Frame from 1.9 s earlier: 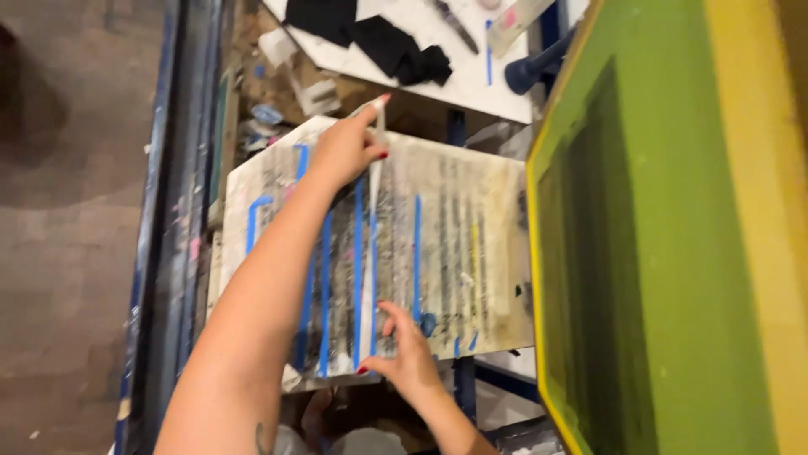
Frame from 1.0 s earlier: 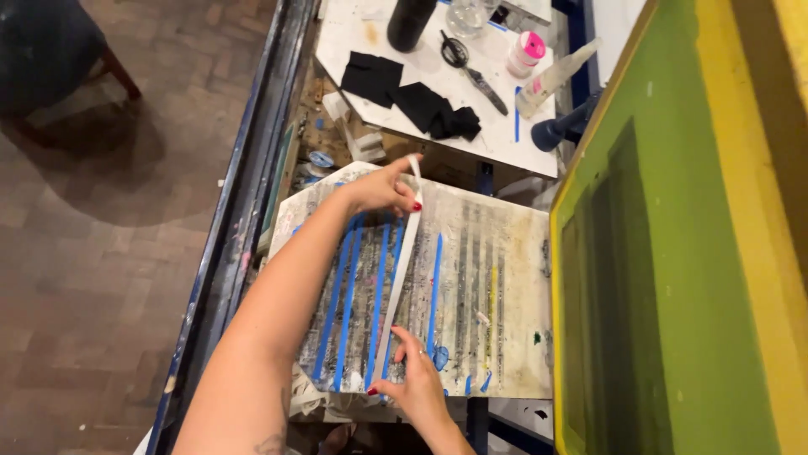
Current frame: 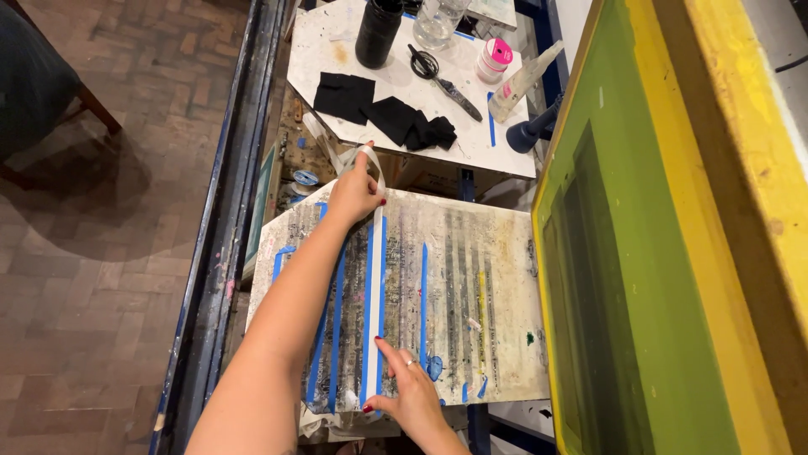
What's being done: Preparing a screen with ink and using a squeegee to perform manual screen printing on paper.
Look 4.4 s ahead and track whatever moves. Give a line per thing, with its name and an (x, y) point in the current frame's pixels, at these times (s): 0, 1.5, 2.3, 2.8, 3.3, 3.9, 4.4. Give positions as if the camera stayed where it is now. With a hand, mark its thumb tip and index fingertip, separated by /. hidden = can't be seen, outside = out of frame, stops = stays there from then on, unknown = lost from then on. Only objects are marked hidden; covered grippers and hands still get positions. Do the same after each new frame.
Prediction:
green and yellow printing screen with metal frame: (656, 246) (656, 246) hidden hidden (388, 326) stops
small metal squeegee: hidden hidden outside outside outside (366, 211) (365, 245)
left hand: (381, 201)/(370, 144) (391, 256)/(390, 185) unknown
right hand: (369, 403)/(378, 338) (365, 447)/(370, 385) outside outside outside (376, 227)/(370, 207) (364, 263)/(380, 237)

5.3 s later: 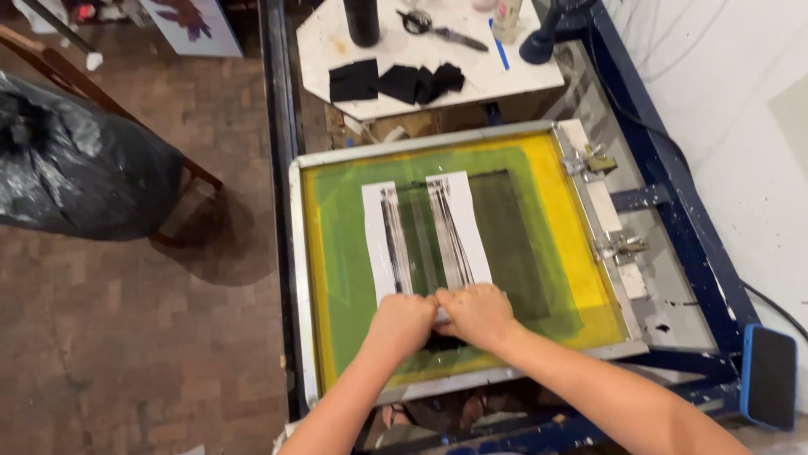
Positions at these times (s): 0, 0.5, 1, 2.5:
small metal squeegee: (441, 313) (409, 181) (430, 282) (451, 300)
left hand: (425, 312)/(425, 315) (397, 193)/(400, 175) (415, 286)/(418, 277) (368, 439)/(362, 401)
right hand: (445, 332)/(447, 305) (411, 192)/(412, 167) (434, 295)/(437, 270) (446, 308)/(444, 307)

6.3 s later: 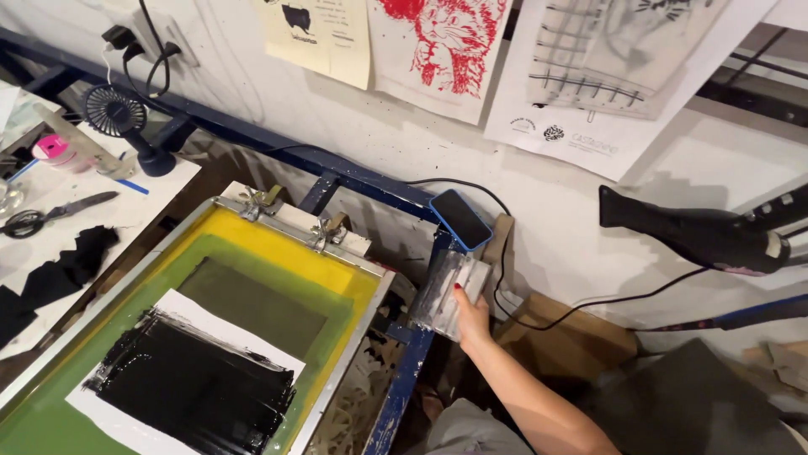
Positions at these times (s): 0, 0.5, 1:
right hand: (453, 285)/(461, 289) (458, 274)/(468, 278) (421, 279)/(419, 277)

